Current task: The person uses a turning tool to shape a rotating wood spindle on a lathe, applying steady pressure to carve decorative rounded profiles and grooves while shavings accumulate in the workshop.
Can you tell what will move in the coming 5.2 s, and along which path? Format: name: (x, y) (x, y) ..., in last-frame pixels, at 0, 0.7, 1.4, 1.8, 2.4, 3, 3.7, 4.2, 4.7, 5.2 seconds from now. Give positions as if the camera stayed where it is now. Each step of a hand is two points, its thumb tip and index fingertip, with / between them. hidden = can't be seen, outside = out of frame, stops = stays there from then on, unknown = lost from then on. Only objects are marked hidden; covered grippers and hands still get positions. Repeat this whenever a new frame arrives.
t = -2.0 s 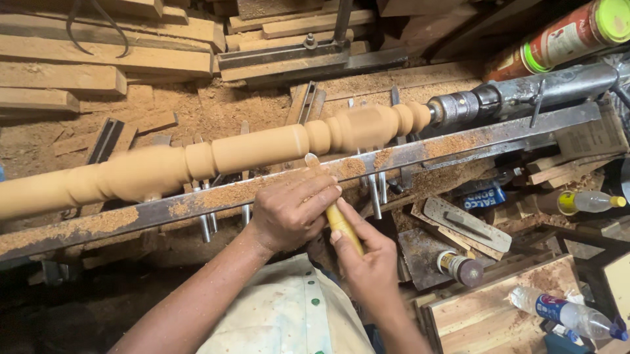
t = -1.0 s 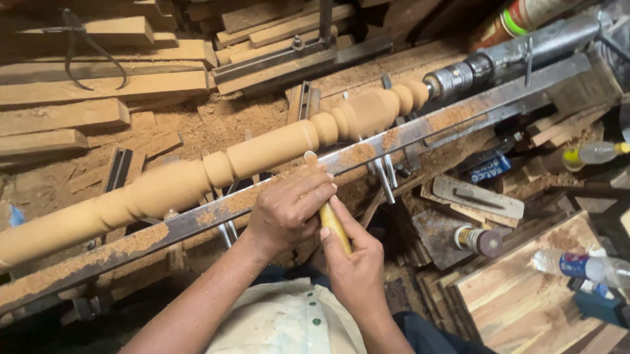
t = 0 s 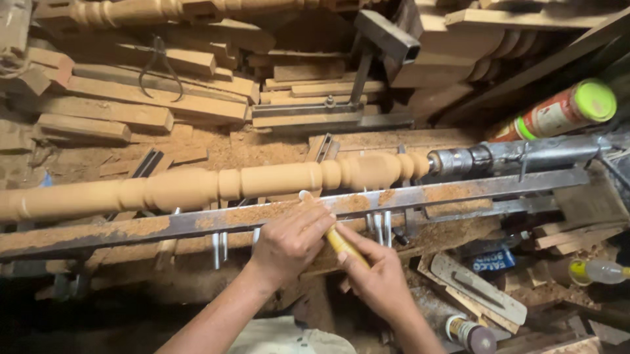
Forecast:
turning chisel with yellow wooden handle: (334, 236) (309, 243) (306, 244) (317, 237) (330, 232) (315, 240) (299, 241) (294, 240) (303, 237) (312, 236)
left hand: (320, 231)/(330, 217) (306, 232)/(315, 216) (305, 235)/(316, 216) (315, 228)/(321, 210) (319, 226)/(322, 209) (304, 231)/(319, 214) (294, 234)/(313, 215) (294, 237)/(309, 218) (300, 230)/(314, 211) (306, 226)/(317, 209)
right hand: (341, 256)/(338, 228) (306, 261)/(318, 236) (298, 259)/(314, 237) (315, 258)/(325, 234) (340, 251)/(332, 223) (314, 259)/(322, 233) (292, 258)/(310, 234) (285, 254)/(307, 236) (296, 257)/(313, 237) (310, 255)/(322, 231)

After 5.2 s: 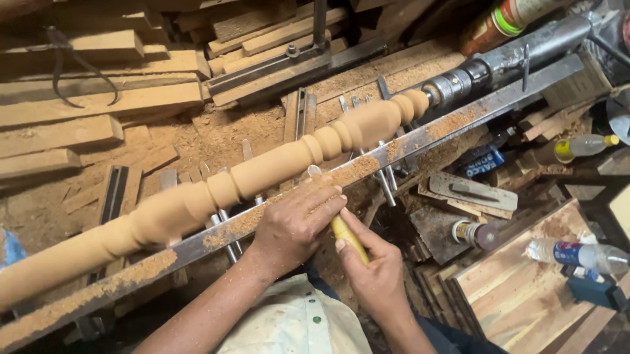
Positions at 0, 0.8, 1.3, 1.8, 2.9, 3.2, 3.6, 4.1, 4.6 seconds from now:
turning chisel with yellow wooden handle: (339, 224) (343, 221) (332, 228) (325, 230) (317, 234) (317, 231) (317, 230) (319, 231) (337, 223)
left hand: (331, 217)/(339, 198) (332, 214)/(340, 196) (324, 223)/(336, 201) (321, 220)/(332, 202) (318, 226)/(330, 207) (319, 224)/(330, 206) (319, 224)/(328, 204) (317, 226)/(329, 205) (325, 223)/(339, 199)
right hand: (342, 242)/(344, 212) (352, 241)/(347, 211) (333, 250)/(336, 221) (324, 248)/(332, 219) (311, 250)/(329, 222) (311, 247)/(328, 220) (311, 244)/(327, 218) (314, 247)/(330, 218) (341, 246)/(343, 213)

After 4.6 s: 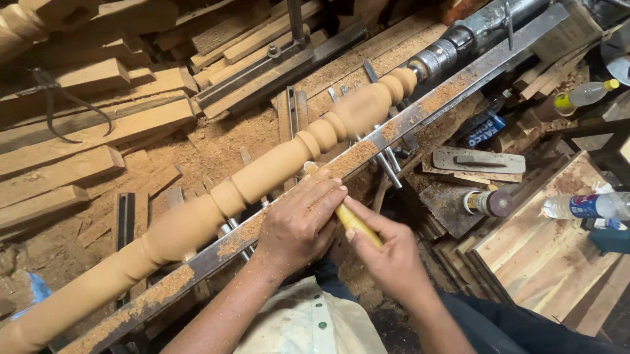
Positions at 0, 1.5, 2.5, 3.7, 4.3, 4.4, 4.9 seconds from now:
turning chisel with yellow wooden handle: (344, 212) (327, 228) (336, 222) (324, 228) (340, 219) (340, 215) (335, 222)
left hand: (332, 214)/(341, 188) (315, 221)/(330, 202) (331, 213)/(336, 194) (322, 221)/(328, 201) (323, 219)/(325, 204) (322, 212)/(328, 197) (323, 214)/(329, 197)
right hand: (352, 234)/(348, 202) (325, 245)/(334, 213) (340, 244)/(338, 212) (322, 244)/(331, 214) (355, 237)/(343, 208) (354, 234)/(342, 205) (344, 243)/(340, 212)

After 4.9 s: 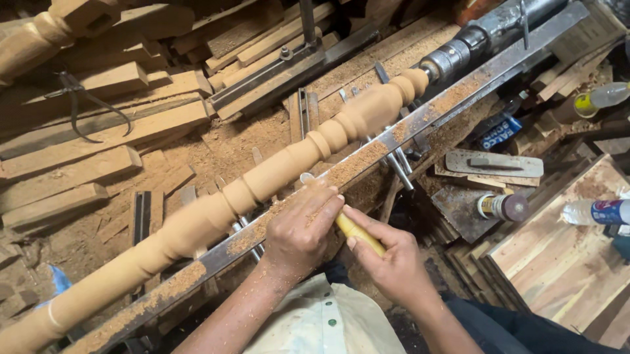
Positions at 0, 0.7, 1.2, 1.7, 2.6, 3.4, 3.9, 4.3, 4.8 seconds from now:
turning chisel with yellow wooden handle: (344, 221) (336, 227) (330, 229) (324, 230) (332, 232) (331, 231) (325, 233) (322, 231) (282, 273)
left hand: (331, 213)/(337, 196) (329, 217)/(335, 201) (327, 223)/(331, 203) (326, 220)/(328, 203) (325, 227)/(327, 206) (319, 222)/(330, 204) (326, 225)/(327, 206) (324, 223)/(326, 206) (273, 265)/(275, 247)
right hand: (353, 242)/(349, 212) (338, 246)/(341, 216) (328, 245)/(339, 216) (321, 242)/(336, 213) (340, 251)/(341, 220) (334, 248)/(339, 218) (323, 246)/(335, 218) (319, 244)/(332, 213) (287, 291)/(292, 256)

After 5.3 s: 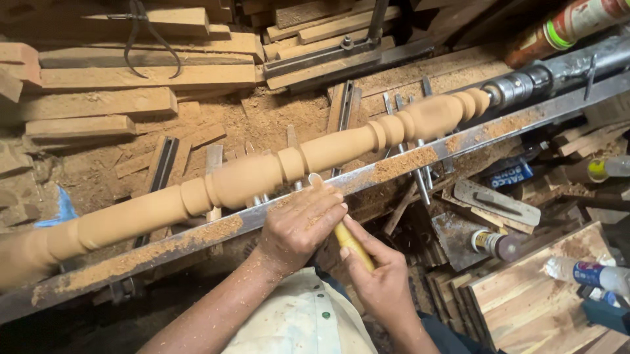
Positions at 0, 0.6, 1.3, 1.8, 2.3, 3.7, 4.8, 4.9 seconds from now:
turning chisel with yellow wooden handle: (342, 230) (346, 225) (349, 229) (342, 230) (330, 239) (322, 240) (312, 249) (313, 250)
left hand: (334, 216)/(341, 204) (334, 215)/(342, 205) (329, 223)/(340, 211) (328, 224)/(332, 213) (321, 229)/(324, 223) (304, 240)/(309, 225) stops
right hand: (345, 253)/(346, 221) (354, 246)/(350, 214) (361, 248)/(351, 215) (350, 245)/(346, 215) (334, 256)/(336, 223) (339, 257)/(328, 225) (316, 264)/(318, 229) (317, 266)/(318, 230)

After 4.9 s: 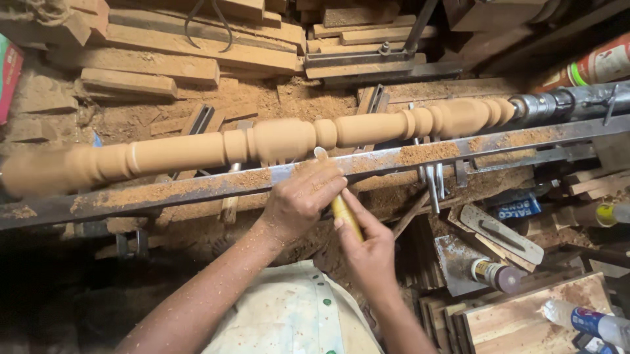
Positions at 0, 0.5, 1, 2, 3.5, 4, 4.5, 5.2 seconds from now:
turning chisel with yellow wooden handle: (339, 204) (343, 200) (358, 200) (352, 205) (409, 190) (404, 192) (399, 191) (412, 187)
left hand: (333, 187)/(340, 177) (334, 185)/(341, 175) (350, 189)/(359, 175) (352, 191)/(360, 180) (405, 174)/(421, 165) (407, 181)/(419, 168) (401, 184)/(415, 169) (406, 174)/(417, 162)
right hand: (339, 222)/(344, 192) (346, 219)/(345, 189) (360, 218)/(363, 190) (345, 220)/(356, 192) (406, 207)/(411, 182) (398, 206)/(408, 184) (394, 203)/(408, 183) (414, 206)/(411, 182)

